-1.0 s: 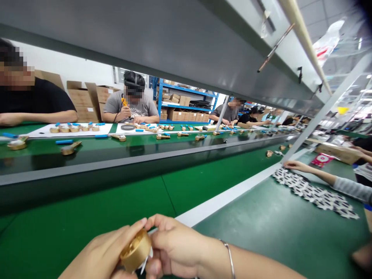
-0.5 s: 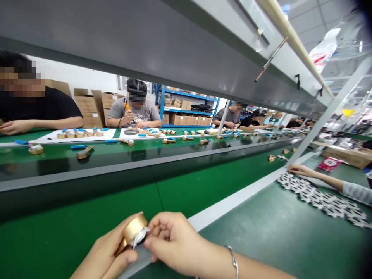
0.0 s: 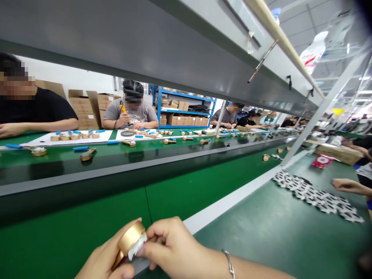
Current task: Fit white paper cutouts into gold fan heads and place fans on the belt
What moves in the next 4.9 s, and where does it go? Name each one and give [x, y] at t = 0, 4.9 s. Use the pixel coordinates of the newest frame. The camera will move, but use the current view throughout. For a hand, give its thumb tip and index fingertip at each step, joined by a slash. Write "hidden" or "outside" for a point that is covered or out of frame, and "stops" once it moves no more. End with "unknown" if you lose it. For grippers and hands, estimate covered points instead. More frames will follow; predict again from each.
gold handheld fan: [131, 239] [118, 212]
white blade-shaped cutout: [137, 247] [126, 214]
left hand: [130, 269]/[139, 227] [123, 224]/[118, 211]
right hand: [134, 257]/[138, 255] [193, 177]/[193, 179]

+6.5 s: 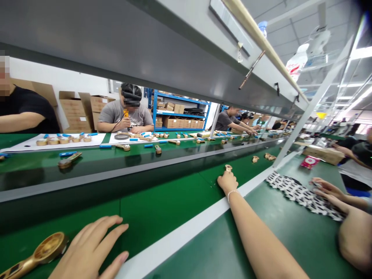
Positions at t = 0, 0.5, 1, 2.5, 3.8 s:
gold handheld fan: [228, 169] [209, 166] outside [125, 267] outside
left hand: [119, 258]/[126, 230] [116, 248]/[121, 228] [112, 234]/[121, 235] [137, 258]/[135, 254] outside
right hand: [220, 176]/[224, 174] [203, 171]/[204, 171] outside outside outside

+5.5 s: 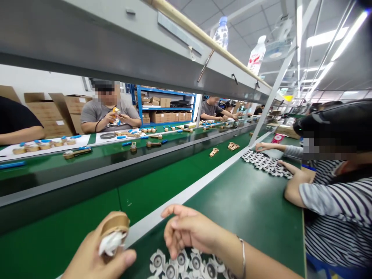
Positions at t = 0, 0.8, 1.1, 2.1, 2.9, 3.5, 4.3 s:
gold handheld fan: hidden [102, 208] [99, 213] [8, 252] stops
gold handheld fan: [214, 152] [214, 152] [214, 152] [166, 170] [66, 227] [55, 236] [74, 220]
white blade-shaped cutout: hidden hidden hidden hidden [149, 261] [144, 250] [132, 225]
right hand: [173, 227]/[164, 219] [205, 266]/[202, 235] [192, 248]/[188, 225] [173, 178]/[172, 177] [155, 244]/[139, 266] [151, 242]/[149, 247] [140, 218]/[143, 210]

